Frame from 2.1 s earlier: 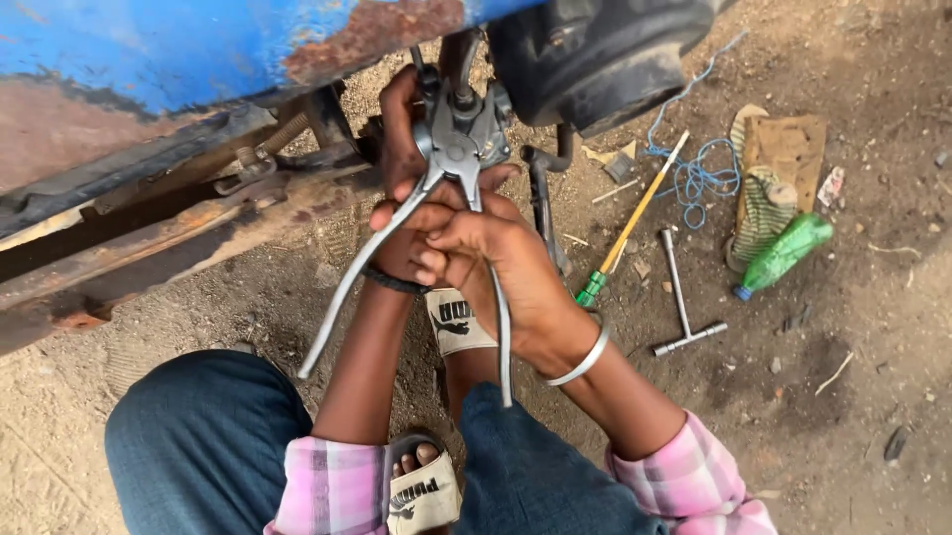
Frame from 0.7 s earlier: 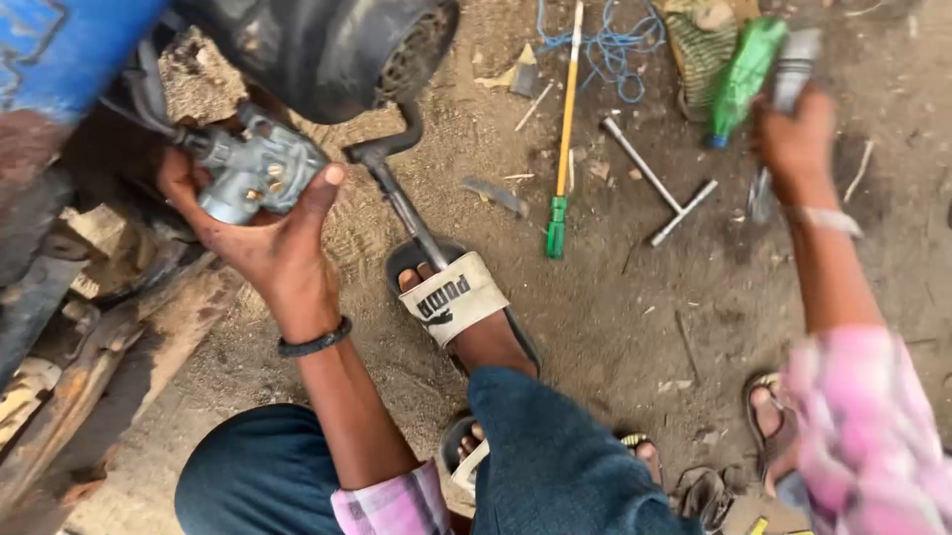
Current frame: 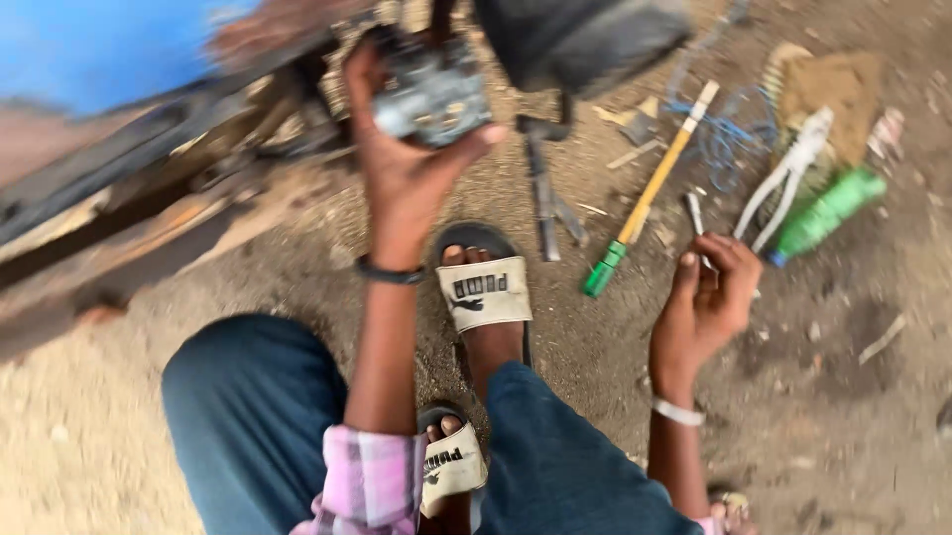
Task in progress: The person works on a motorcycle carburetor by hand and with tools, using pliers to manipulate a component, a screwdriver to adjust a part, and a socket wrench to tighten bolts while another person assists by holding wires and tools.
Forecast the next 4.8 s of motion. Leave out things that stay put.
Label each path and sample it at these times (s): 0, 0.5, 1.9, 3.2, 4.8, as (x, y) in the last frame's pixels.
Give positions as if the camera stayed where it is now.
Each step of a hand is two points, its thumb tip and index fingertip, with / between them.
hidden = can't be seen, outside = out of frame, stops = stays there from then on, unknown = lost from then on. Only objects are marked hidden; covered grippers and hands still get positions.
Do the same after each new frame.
grey metal carburetor: (428, 94) (421, 73) (401, 95) (411, 52) hidden
light grey fuel hose: hidden hidden (472, 13) (426, 11) (467, 42)
left hand: (494, 140)/(378, 48) (494, 103)/(360, 23) (455, 135)/(338, 36) (435, 80)/outside outside
right hand: (685, 250)/(695, 240) (439, 243)/(491, 138) (464, 80)/(459, 38) (399, 62)/(396, 9) (463, 59)/(461, 33)

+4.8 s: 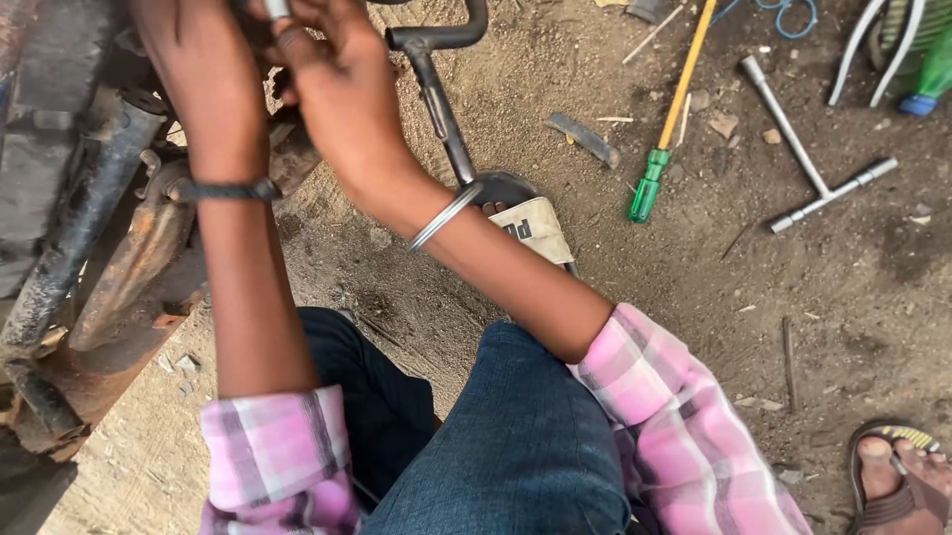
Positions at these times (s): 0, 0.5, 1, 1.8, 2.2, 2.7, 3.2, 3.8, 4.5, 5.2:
light grey fuel hose: (277, 7) outside outside outside (167, 92) (253, 33) (253, 33) (253, 33) (253, 33) hidden
left hand: outside outside outside (242, 24)/(109, 13) outside/(246, 15) (188, 47)/(201, 57) (159, 54)/(177, 51) (172, 62)/(201, 74) (114, 123)/(118, 82) (176, 82)/(176, 51)
right hand: (283, 29)/(271, 0) (244, 23)/(227, 18) (273, 59)/(255, 76) (201, 46)/(165, 41) (191, 104)/(178, 108) (257, 43)/outside (249, 39)/(259, 37) (210, 22)/(224, 19) (226, 25)/(255, 14) (226, 15)/(241, 3)

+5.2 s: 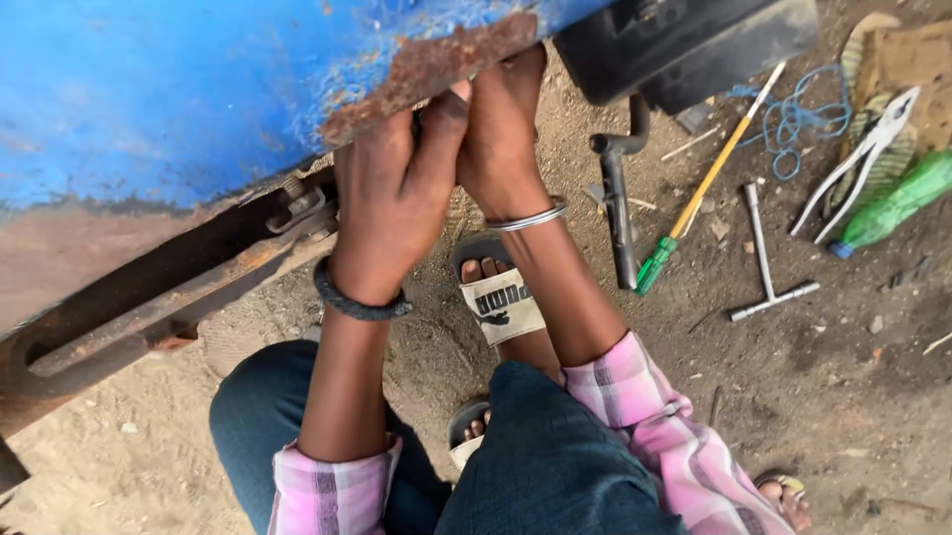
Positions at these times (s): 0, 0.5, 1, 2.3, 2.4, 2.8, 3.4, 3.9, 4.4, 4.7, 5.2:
left hand: (453, 102)/(446, 64) (488, 85)/(475, 82) (442, 95)/(436, 90) (491, 54)/(492, 45) (509, 52)/(503, 40) (502, 48)/(486, 41) (540, 72)/(492, 57) (541, 115)/(522, 91) (615, 221)/(600, 176) (587, 241)/(586, 219) (551, 259)/(570, 243)
right hand: (468, 37)/(462, 22) (447, 59)/(460, 56) (427, 71)/(435, 49) (458, 53)/(461, 49) (473, 44)/(475, 44) (473, 34)/(471, 41) (478, 31)/(470, 29) (463, 60)/(464, 35) (716, 313)/(706, 303) (773, 304)/(771, 296) (641, 258)/(675, 253)

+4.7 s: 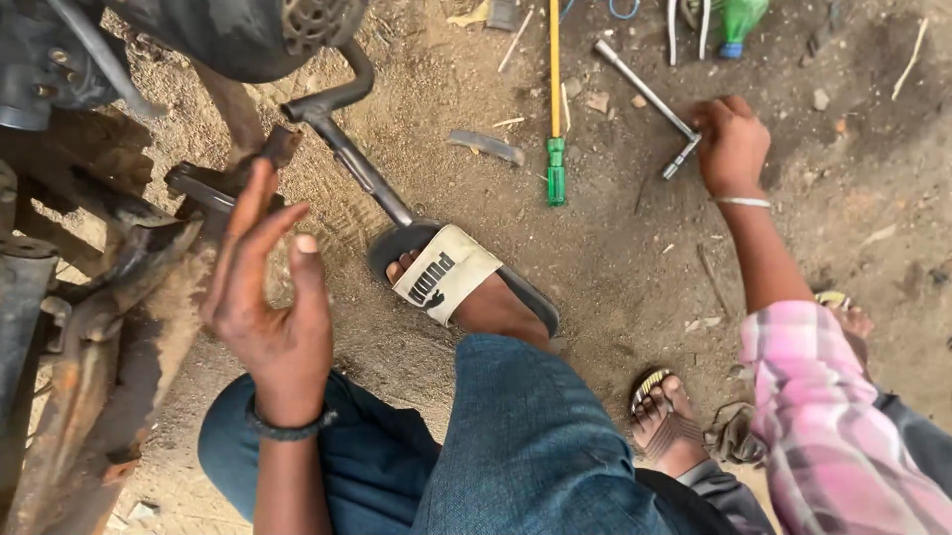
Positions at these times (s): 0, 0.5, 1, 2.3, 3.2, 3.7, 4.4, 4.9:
yellow screwdriver with green handle: (555, 82) (559, 61) (598, 127) (200, 265) (268, 251) (258, 224) (184, 245) (177, 245)
left hand: (308, 229)/(302, 208) (317, 256)/(321, 233) (312, 260)/(316, 239) (85, 243)/(114, 227) (307, 231)/(296, 246) (282, 198)/(278, 196) (183, 243)/(179, 228) (207, 219)/(207, 212)
right hand: (711, 122)/(703, 116) (547, 162)/(574, 137) (610, 237)/(599, 215) (251, 322)/(216, 254) (309, 161)/(339, 182) (275, 148)/(310, 183) (269, 130)/(313, 153) (276, 119)/(313, 146)

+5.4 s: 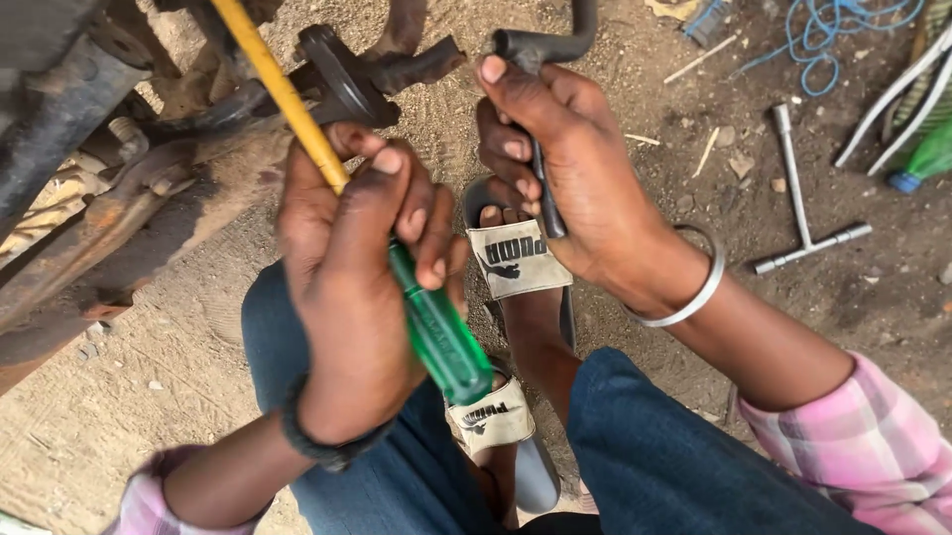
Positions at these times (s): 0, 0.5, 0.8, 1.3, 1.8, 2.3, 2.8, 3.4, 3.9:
yellow screwdriver with green handle: (327, 160) (348, 165) (374, 149) (364, 172) (325, 236) (481, 389) (889, 290) (822, 184) (761, 170)
left hand: (387, 157)/(385, 159) (400, 138)/(387, 84) (444, 109)/(407, 66) (463, 146)/(399, 100) (399, 248)/(378, 219) (585, 373)/(566, 276) (625, 325)/(645, 309) (619, 313)/(654, 324) (506, 218)/(521, 198)
right hand: (496, 67)/(511, 119) (507, 92)/(492, 113) (511, 99)/(501, 131) (523, 101)/(489, 147) (545, 118)/(509, 127) (587, 376)/(593, 268) (757, 328)/(764, 321) (757, 260)/(766, 256) (810, 246)/(833, 236)

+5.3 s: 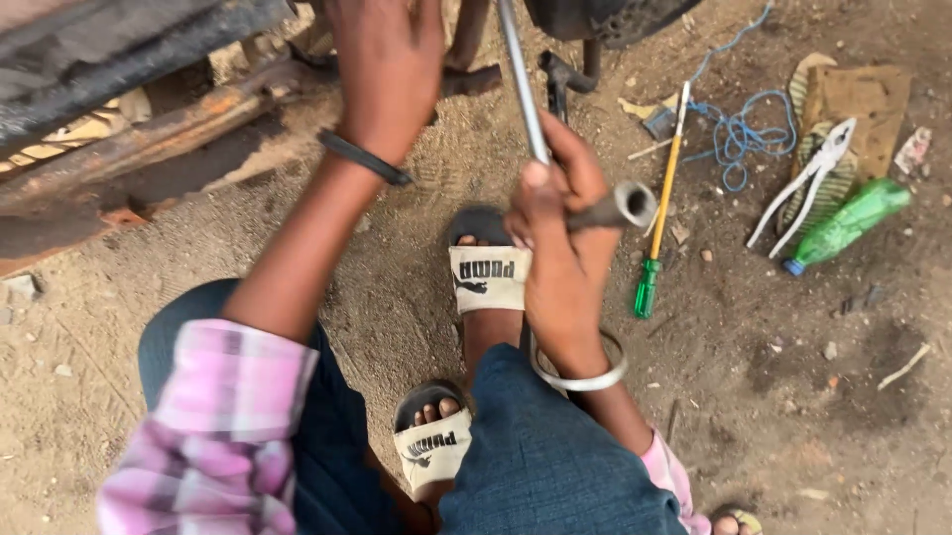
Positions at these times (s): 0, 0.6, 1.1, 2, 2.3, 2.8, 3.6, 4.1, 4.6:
T-handle socket wrench: (528, 111) (589, 135) (769, 183) (643, 263) (718, 231) (660, 211) (553, 233) stops
left hand: outside/(440, 12) outside (458, 3)/outside (474, 43)/(474, 33) (493, 58)/(509, 52) (448, 12)/outside (408, 37)/(373, 3) outside outside
right hand: (524, 176)/(532, 119) (585, 184)/(595, 137) (723, 176)/(702, 178) (613, 265)/(611, 261) (627, 310)/(620, 285) (629, 241)/(632, 222) (440, 15)/outside outside outside

